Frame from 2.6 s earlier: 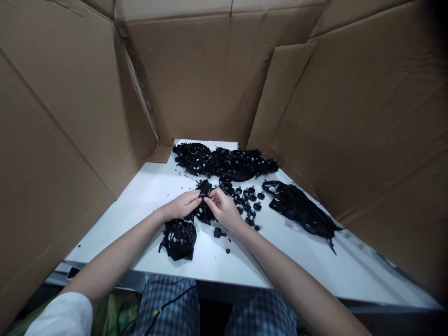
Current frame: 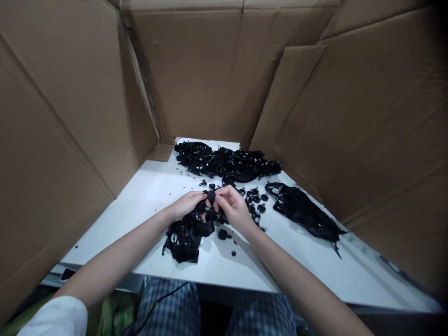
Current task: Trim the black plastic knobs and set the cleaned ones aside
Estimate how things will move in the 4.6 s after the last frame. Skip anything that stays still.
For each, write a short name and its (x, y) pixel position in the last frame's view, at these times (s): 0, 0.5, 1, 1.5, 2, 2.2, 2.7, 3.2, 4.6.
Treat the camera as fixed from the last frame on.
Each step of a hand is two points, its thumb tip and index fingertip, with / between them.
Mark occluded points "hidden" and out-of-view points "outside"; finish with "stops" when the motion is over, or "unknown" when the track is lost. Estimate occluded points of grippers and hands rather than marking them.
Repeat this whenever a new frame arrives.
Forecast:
black perforated plastic knob sheet: (204, 215) (207, 205) (205, 202) (207, 205) (206, 203) (208, 206) (206, 207) (200, 206) (193, 194)
left hand: (209, 195)/(208, 206) (208, 198)/(212, 192) (210, 197)/(213, 195) (209, 201)/(206, 208) (206, 209)/(200, 212) (206, 206)/(202, 209) (203, 199)/(199, 202) (205, 193)/(205, 195) (191, 178)/(190, 179)
right hand: (216, 194)/(218, 197) (219, 194)/(216, 186) (211, 201)/(209, 203) (216, 200)/(214, 205) (212, 206)/(213, 213) (214, 201)/(215, 207) (223, 189)/(224, 194) (214, 197)/(211, 200) (223, 191)/(221, 190)

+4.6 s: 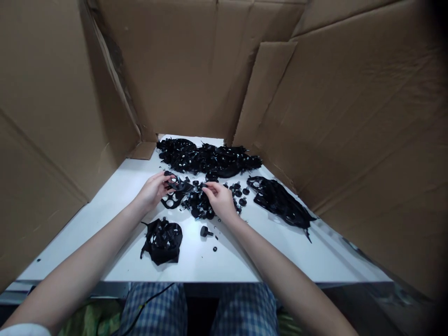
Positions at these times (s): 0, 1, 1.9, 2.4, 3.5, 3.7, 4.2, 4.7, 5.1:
black perforated plastic knob sheet: (174, 191) (182, 192) (177, 194) (175, 195) (175, 196) (166, 189) (173, 190) (184, 193) (180, 197)
black plastic knob: hidden hidden hidden (186, 203) (209, 179) hidden hidden hidden hidden
left hand: (171, 176)/(171, 176) (188, 193)/(187, 189) (187, 198)/(183, 204) (185, 202)/(181, 209) (174, 187)/(172, 191) (165, 178)/(157, 193) (165, 180)/(155, 197) (190, 202)/(179, 200) (186, 200)/(183, 203)
right hand: (205, 187)/(204, 187) (188, 200)/(186, 189) (190, 200)/(191, 202) (188, 202)/(189, 205) (210, 181)/(216, 187) (201, 190)/(205, 195) (182, 213)/(184, 196) (193, 202)/(193, 195) (190, 202)/(189, 202)

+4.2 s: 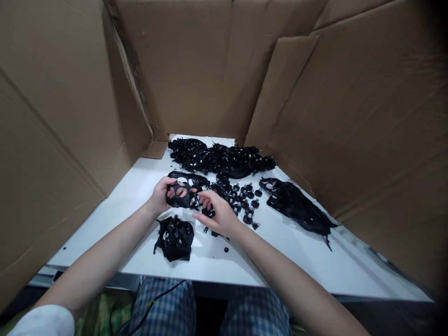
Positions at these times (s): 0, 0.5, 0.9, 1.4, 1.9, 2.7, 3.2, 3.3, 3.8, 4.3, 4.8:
black perforated plastic knob sheet: (186, 189) (196, 193) (192, 197) (193, 202) (196, 200) (180, 185) (204, 188) (227, 170) hidden hidden hidden
black perforated plastic knob sheet: (175, 238) (175, 238) (175, 238) (175, 238) (175, 238) (175, 238) (175, 238) (175, 238) (175, 238) (184, 197) (181, 206)
left hand: (178, 179)/(168, 196) (202, 202)/(191, 199) (198, 200)/(195, 203) (197, 204)/(198, 212) (195, 207)/(196, 211) (175, 180)/(175, 186) (199, 195)/(200, 193) (195, 188)/(199, 186) (192, 184)/(196, 188) (189, 181)/(196, 182) (191, 182)/(195, 187)
right hand: (194, 213)/(196, 196) (204, 202)/(205, 195) (202, 202)/(201, 202) (203, 202)/(205, 204) (204, 203)/(209, 207) (207, 197)/(208, 185) (220, 193)/(208, 184) (242, 181)/(233, 167) (194, 232)/(194, 207) (181, 198)/(184, 185) (181, 215)/(183, 202)

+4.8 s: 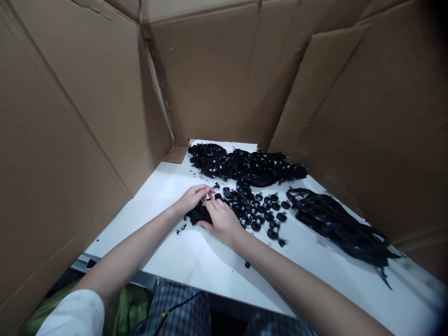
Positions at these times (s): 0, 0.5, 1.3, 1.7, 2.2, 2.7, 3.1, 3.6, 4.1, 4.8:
black perforated plastic knob sheet: (199, 213) (203, 207) (208, 202) (209, 207) (206, 205) (205, 206) (203, 209) (204, 213) (209, 209) (204, 205)
left hand: (210, 189)/(214, 194) (212, 190)/(214, 198) (214, 199)/(212, 196) (212, 202)/(215, 208) (211, 192)/(212, 207) (212, 192)/(205, 203) (210, 201)/(208, 212) (211, 207)/(212, 214) (210, 200)/(215, 205) (208, 191)/(212, 194)
right hand: (199, 222)/(202, 209) (210, 200)/(210, 200) (209, 200)/(211, 194) (215, 194)/(215, 195) (217, 194)/(217, 193) (213, 201)/(214, 204) (214, 202)/(215, 207) (216, 204)/(215, 206) (222, 192)/(224, 198) (207, 209)/(206, 198)

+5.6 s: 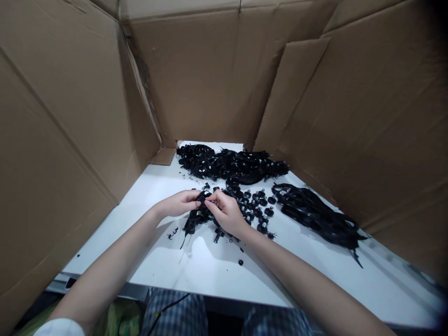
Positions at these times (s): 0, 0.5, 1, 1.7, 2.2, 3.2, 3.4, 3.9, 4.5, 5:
black perforated plastic knob sheet: (198, 211) (201, 209) (199, 206) (191, 203) (194, 206) (193, 200) (199, 198) (202, 200) (200, 197) (194, 193)
black plastic knob: hidden (206, 202) (212, 187) hidden hidden hidden hidden hidden hidden hidden
black plastic knob: hidden hidden hidden hidden hidden hidden hidden hidden (207, 202) (222, 184)
left hand: (202, 205)/(205, 206) (202, 204)/(202, 205) (199, 196)/(202, 197) (190, 184)/(191, 190) (203, 191)/(197, 195) (197, 183)/(195, 188) (203, 190)/(200, 194) (204, 201)/(205, 200) (202, 188)/(199, 193) (201, 194)/(199, 193)
right hand: (207, 201)/(208, 205) (209, 196)/(213, 200) (217, 183)/(222, 189) (197, 215)/(199, 204) (203, 213)/(204, 204) (202, 210)/(203, 211) (210, 201)/(208, 201) (212, 194)/(211, 196) (212, 195)/(209, 195) (224, 178)/(221, 186)

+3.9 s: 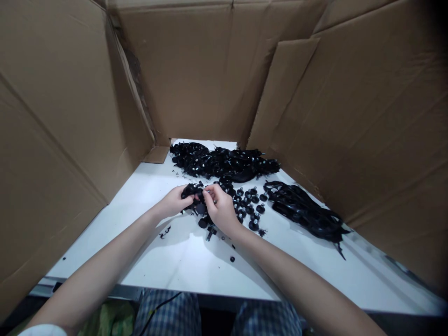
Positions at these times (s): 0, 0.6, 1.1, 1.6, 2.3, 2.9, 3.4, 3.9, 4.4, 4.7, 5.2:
black perforated plastic knob sheet: (195, 198) (193, 195) (186, 191) (173, 187) (194, 190) (172, 178) (192, 184) (184, 187) (189, 189) stops
black plastic knob: hidden (200, 200) (214, 182) hidden hidden hidden hidden hidden hidden hidden hidden
left hand: (197, 199)/(197, 198) (194, 186)/(191, 192) (194, 192)/(192, 191) (169, 185)/(170, 187) (201, 196)/(198, 189) (176, 174)/(171, 180) (175, 174)/(195, 180) (203, 199)/(198, 204) (195, 199)/(198, 208) (196, 202)/(199, 206) (197, 194)/(197, 201)
right hand: (204, 192)/(203, 194) (204, 193)/(202, 193) (217, 176)/(213, 184) (197, 199)/(198, 191) (196, 202)/(198, 202) (196, 200)/(198, 192) (197, 196)/(202, 195) (204, 197)/(199, 201) (200, 200)/(198, 202) (201, 198)/(200, 201) (211, 183)/(213, 187)

